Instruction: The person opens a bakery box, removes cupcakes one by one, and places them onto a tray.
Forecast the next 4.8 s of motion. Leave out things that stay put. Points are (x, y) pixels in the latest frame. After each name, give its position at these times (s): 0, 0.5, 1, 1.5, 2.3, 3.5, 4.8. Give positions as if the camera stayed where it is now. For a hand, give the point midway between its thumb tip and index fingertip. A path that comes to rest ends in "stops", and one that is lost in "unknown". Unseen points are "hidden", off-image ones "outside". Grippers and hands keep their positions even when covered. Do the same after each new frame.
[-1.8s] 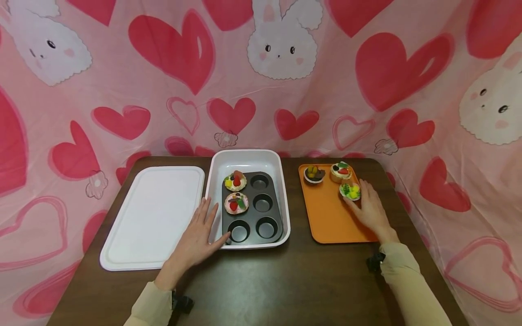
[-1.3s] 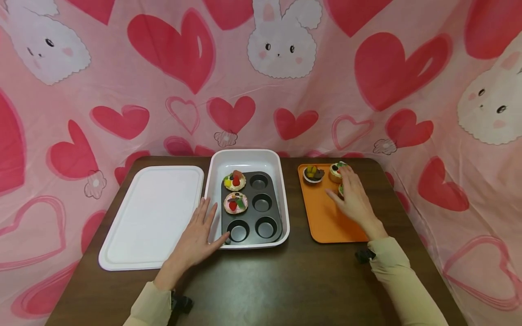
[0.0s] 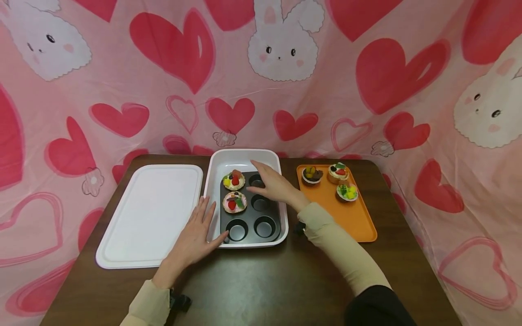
cream cupcake with strawberry and yellow fruit: (233, 181) (233, 181) (233, 181) (233, 181) (233, 180) (259, 167) (304, 177)
right hand: (249, 175) (237, 177) (232, 178) (232, 181) (233, 182) (258, 168) (306, 178)

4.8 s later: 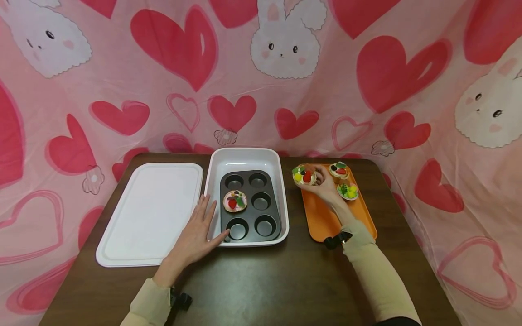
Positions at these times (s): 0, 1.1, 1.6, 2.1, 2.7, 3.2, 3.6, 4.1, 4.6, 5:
cream cupcake with strawberry and yellow fruit: (305, 176) (317, 192) stops
right hand: (306, 176) (319, 192) (317, 196) (318, 196) (317, 193) (314, 187) (285, 190) (256, 200) (238, 201) (233, 203)

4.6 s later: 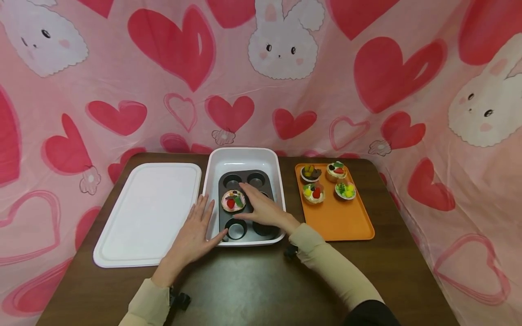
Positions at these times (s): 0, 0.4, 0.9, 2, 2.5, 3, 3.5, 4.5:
pink cupcake with strawberry and leaf: (233, 201) (233, 201) (233, 201) (237, 196) (248, 184) (265, 185) (291, 193) (345, 212)
right hand: (236, 200) (231, 202) (231, 201) (236, 197) (248, 186) (265, 186) (291, 193) (348, 213)

